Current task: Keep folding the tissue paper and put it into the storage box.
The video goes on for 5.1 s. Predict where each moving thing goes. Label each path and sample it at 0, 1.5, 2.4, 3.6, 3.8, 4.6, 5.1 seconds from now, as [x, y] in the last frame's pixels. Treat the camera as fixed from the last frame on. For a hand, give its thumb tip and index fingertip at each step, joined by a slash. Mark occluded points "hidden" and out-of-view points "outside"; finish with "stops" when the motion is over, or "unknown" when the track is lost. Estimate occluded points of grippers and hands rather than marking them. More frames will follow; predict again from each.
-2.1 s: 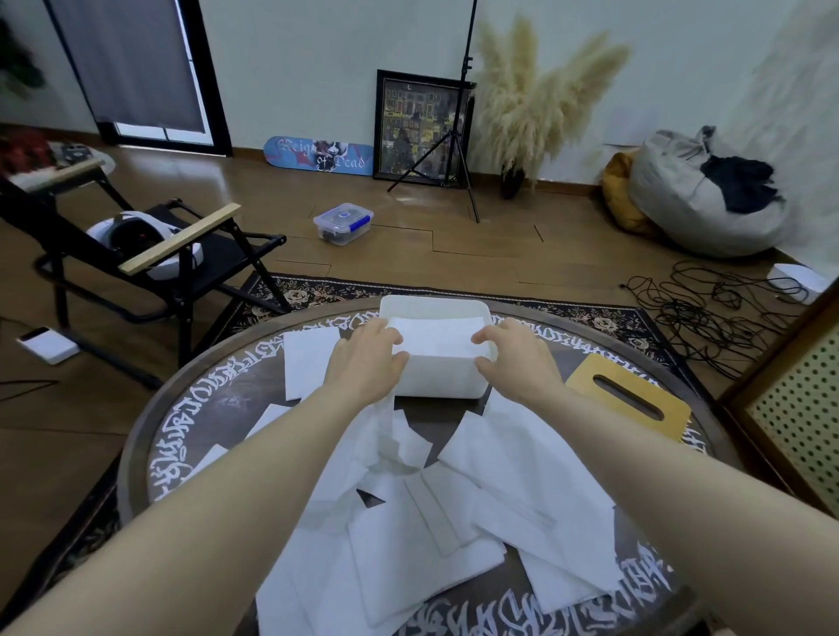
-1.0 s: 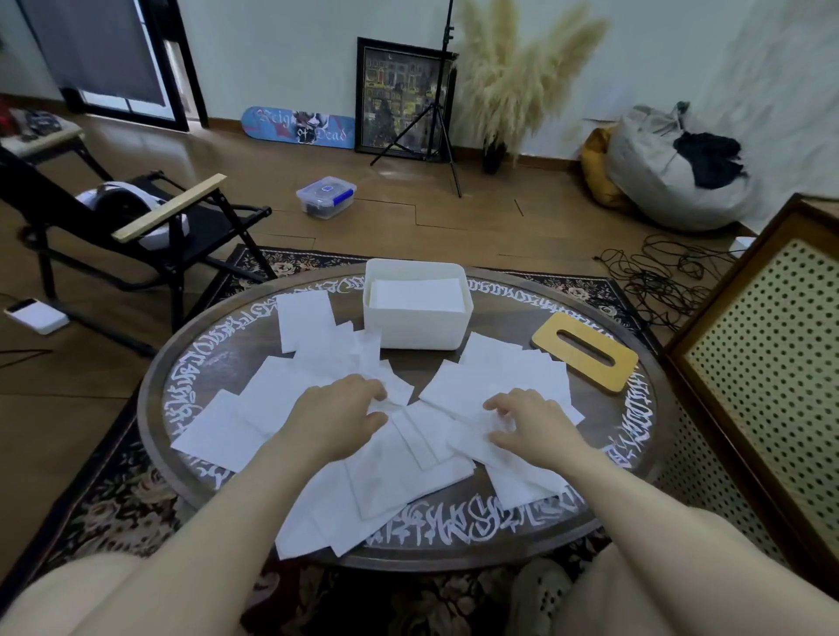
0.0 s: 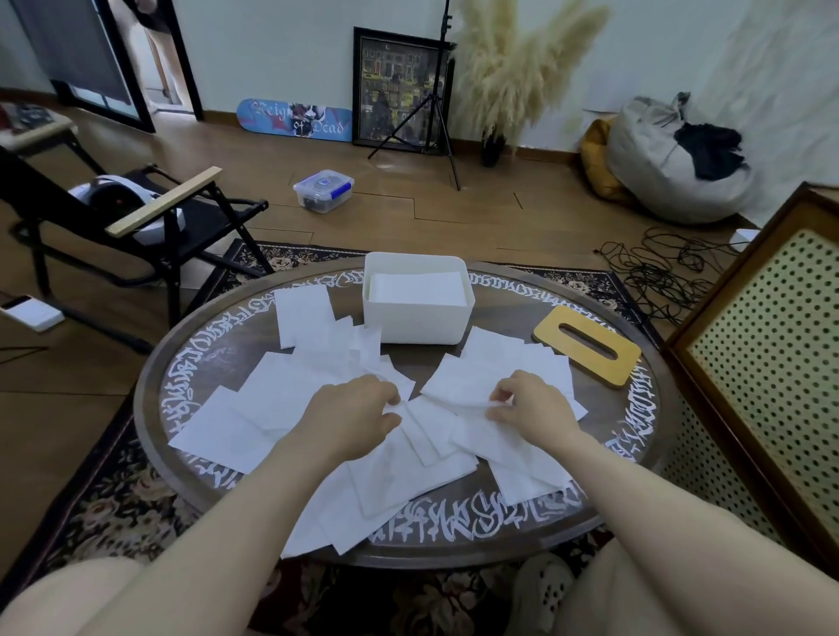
white folded tissue: [465, 386] [435, 406] [384, 415] [403, 405] [399, 405] [420, 399] [430, 400]
white folded tissue: hidden [469, 380] [469, 380] [479, 362] [449, 366] [427, 387] [430, 395]
left hand: [400, 403]/[398, 391] [418, 401]/[413, 385] [343, 396]/[365, 389] [369, 388]/[387, 391] [383, 393]/[405, 383] [401, 376]/[412, 370] [399, 382]/[419, 375]
right hand: [488, 406]/[495, 403] [458, 396]/[458, 392] [475, 408]/[474, 385] [500, 357]/[493, 358] [478, 366]/[473, 364] [461, 383]/[467, 390] [455, 387]/[458, 389]

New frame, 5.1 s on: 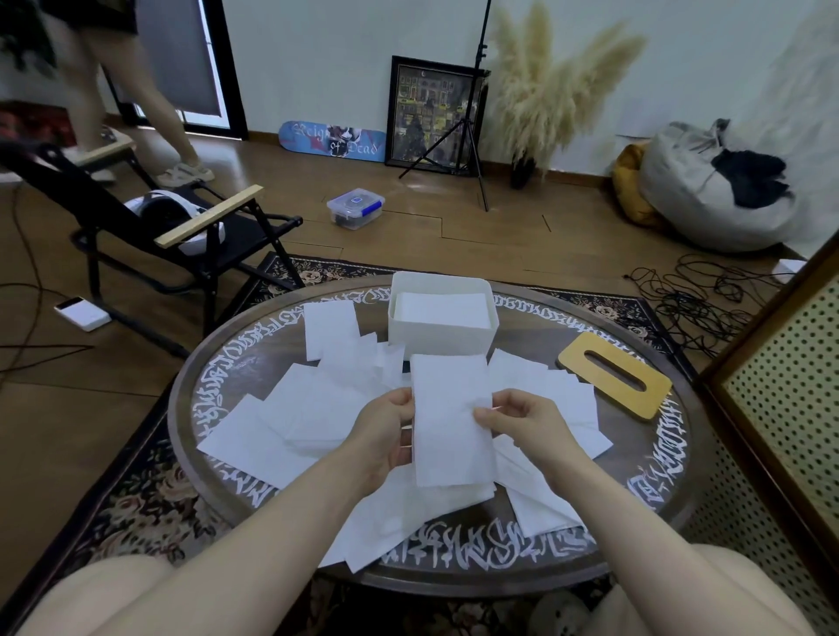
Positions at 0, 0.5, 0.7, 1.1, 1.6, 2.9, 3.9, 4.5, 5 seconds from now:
white folded tissue: [450, 422] [459, 424] [448, 411] [411, 404] [398, 405] [411, 409] [429, 416] [414, 418] [440, 412]
white folded tissue: [452, 420] [462, 426] [450, 414] [410, 411] [390, 411] [406, 413] [426, 420] hidden hidden
white folded tissue: hidden hidden hidden [488, 411] [488, 411] [520, 448] [512, 394] [461, 413] [447, 409]
left hand: [420, 402]/[440, 396] [439, 391]/[442, 393] [425, 414]/[429, 394] [385, 407]/[391, 390] [371, 408]/[377, 391] [385, 412]/[393, 395] [398, 411]/[413, 401] [405, 404]/[427, 394] [413, 406]/[430, 396]
right hand: [476, 411]/[479, 413] [482, 411]/[488, 408] [494, 412]/[499, 410] [506, 451]/[512, 416] [508, 437]/[505, 411] [531, 418]/[535, 429] [535, 387]/[529, 390] [484, 408]/[482, 415] [475, 405]/[479, 409]

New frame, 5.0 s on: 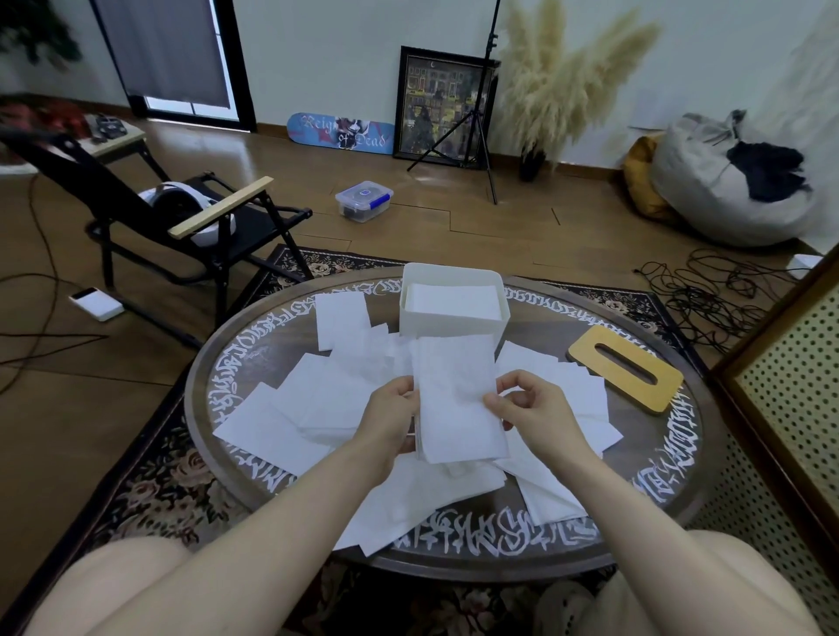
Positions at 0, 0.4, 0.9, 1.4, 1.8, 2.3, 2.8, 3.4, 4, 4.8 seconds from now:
white folded tissue: [452, 401] [453, 399] [459, 428] [448, 427] [447, 420] [446, 438] [444, 422] [462, 329] [459, 284] [454, 303]
white folded tissue: [459, 399] [456, 398] [460, 428] [448, 426] [447, 420] [446, 437] [444, 422] [462, 329] [459, 283] [454, 302]
left hand: [425, 396]/[442, 386] [421, 391]/[441, 382] [419, 356]/[435, 383] [411, 401]/[410, 399] [401, 417]/[395, 413] [405, 431]/[407, 427] [400, 412]/[394, 415] [416, 322]/[412, 317] [411, 279]/[418, 268] [438, 314]/[444, 300]
right hand: [487, 395]/[492, 399] [483, 395]/[489, 398] [482, 420]/[479, 417] [481, 425]/[484, 431] [484, 437]/[478, 419] [485, 451]/[479, 442] [487, 425]/[485, 427] [508, 342]/[504, 335] [502, 294]/[490, 285] [469, 314]/[457, 306]

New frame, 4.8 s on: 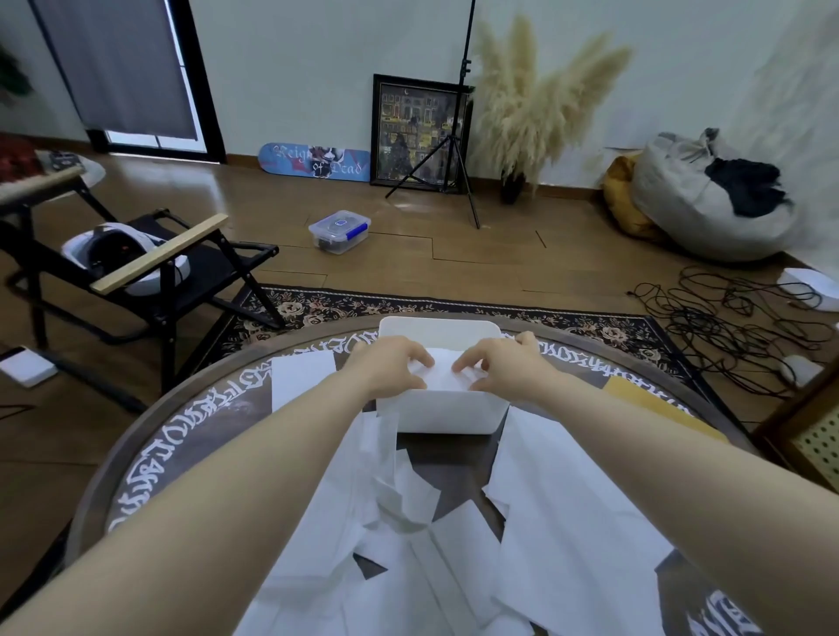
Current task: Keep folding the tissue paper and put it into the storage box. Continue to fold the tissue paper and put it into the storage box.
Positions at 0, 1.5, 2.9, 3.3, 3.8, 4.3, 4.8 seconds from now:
white folded tissue: [446, 370] [453, 391] hidden hidden hidden hidden hidden
white folded tissue: [577, 584] [577, 584] [537, 552] [480, 572] [465, 559] [417, 561] [417, 564]
left hand: [425, 382]/[433, 362] [438, 550]/[445, 526] [470, 598]/[452, 558] [457, 571]/[458, 551] [431, 555]/[437, 535] [376, 556]/[395, 540] [377, 557]/[399, 547]
right hand: [464, 380]/[449, 369] [541, 568]/[525, 523] [564, 535]/[571, 554] [510, 554]/[515, 559] [519, 571]/[522, 580] [540, 623]/[538, 544] [572, 570]/[566, 569]

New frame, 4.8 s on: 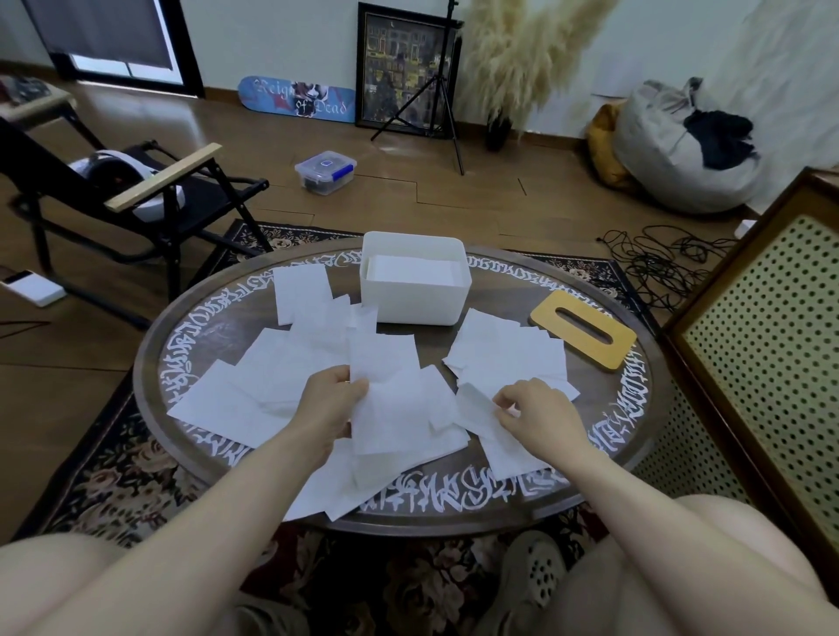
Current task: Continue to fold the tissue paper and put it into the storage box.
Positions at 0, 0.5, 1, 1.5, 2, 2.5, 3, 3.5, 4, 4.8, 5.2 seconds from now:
white folded tissue: [389, 392] [394, 393] [388, 395] [414, 389] [420, 390] [418, 395] [405, 390] [395, 391] [398, 392] [403, 399] [382, 386]
white folded tissue: [488, 414] [466, 381] [406, 389] [403, 383] [401, 387] [400, 393] [412, 387] [400, 391] [406, 391] [401, 394] hidden
white folded tissue: hidden hidden hidden hidden hidden hidden [494, 412] [494, 412] [497, 400] [466, 362] [432, 385]
left hand: [361, 381]/[376, 375] [362, 377]/[379, 371] [381, 376]/[398, 367] [389, 372]/[404, 365] [388, 356]/[408, 366] [402, 381]/[406, 364] [383, 383]/[389, 369] [371, 383]/[378, 371] [375, 383]/[384, 372] [377, 384]/[395, 377] [374, 374]/[394, 361]
right hand: [498, 400]/[495, 403] [488, 368]/[483, 370] [453, 367]/[449, 366] [447, 369]/[451, 376] [445, 372]/[449, 380] [439, 395]/[442, 397] [489, 387]/[491, 383] [494, 436]/[495, 399] [507, 408]/[510, 415] [486, 353]/[479, 356] [452, 368]/[452, 373]

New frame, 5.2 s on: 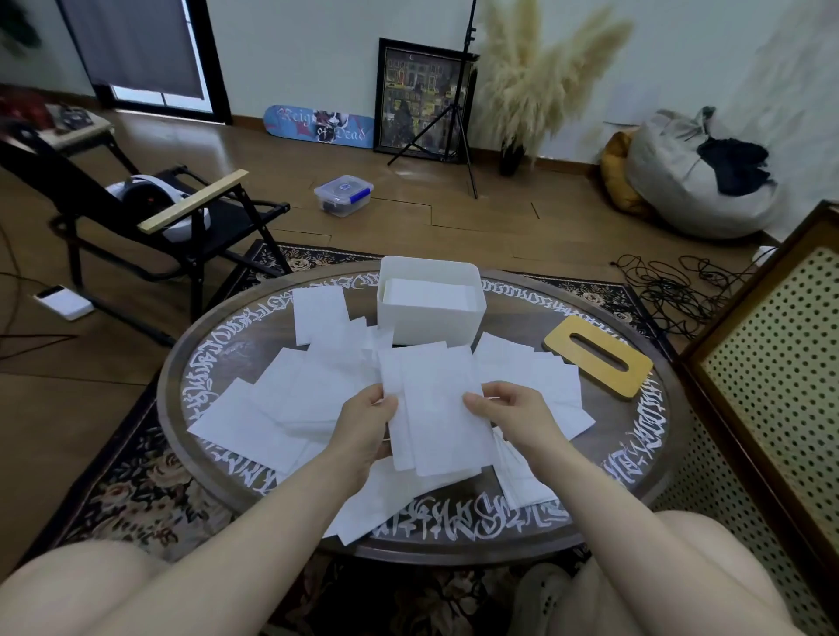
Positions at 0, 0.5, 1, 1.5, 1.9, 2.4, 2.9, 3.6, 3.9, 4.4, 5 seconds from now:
white folded tissue: [397, 409] [432, 406] [438, 408] [429, 414] [427, 473] [429, 408] [422, 430] [432, 317] [436, 279] [434, 286] [430, 300]
white folded tissue: [447, 410] [441, 403] [438, 408] [429, 413] [427, 473] [429, 409] [422, 430] [432, 316] [436, 276] [434, 283] [430, 296]
left hand: [389, 397]/[409, 384] [397, 394]/[416, 391] [401, 380]/[422, 392] [408, 406]/[415, 386] [421, 450]/[439, 436] [391, 406]/[390, 402] [375, 429]/[363, 437] [384, 305]/[385, 301] [389, 271]/[395, 272] [391, 274]/[394, 267] [415, 306]/[423, 295]
right hand: [467, 393]/[467, 398] [471, 392]/[471, 398] [465, 396]/[465, 401] [471, 398]/[466, 401] [456, 377]/[445, 414] [468, 411]/[473, 405] [462, 438]/[457, 433] [471, 330]/[472, 329] [481, 284]/[475, 279] [473, 288]/[472, 279] [447, 304]/[433, 299]

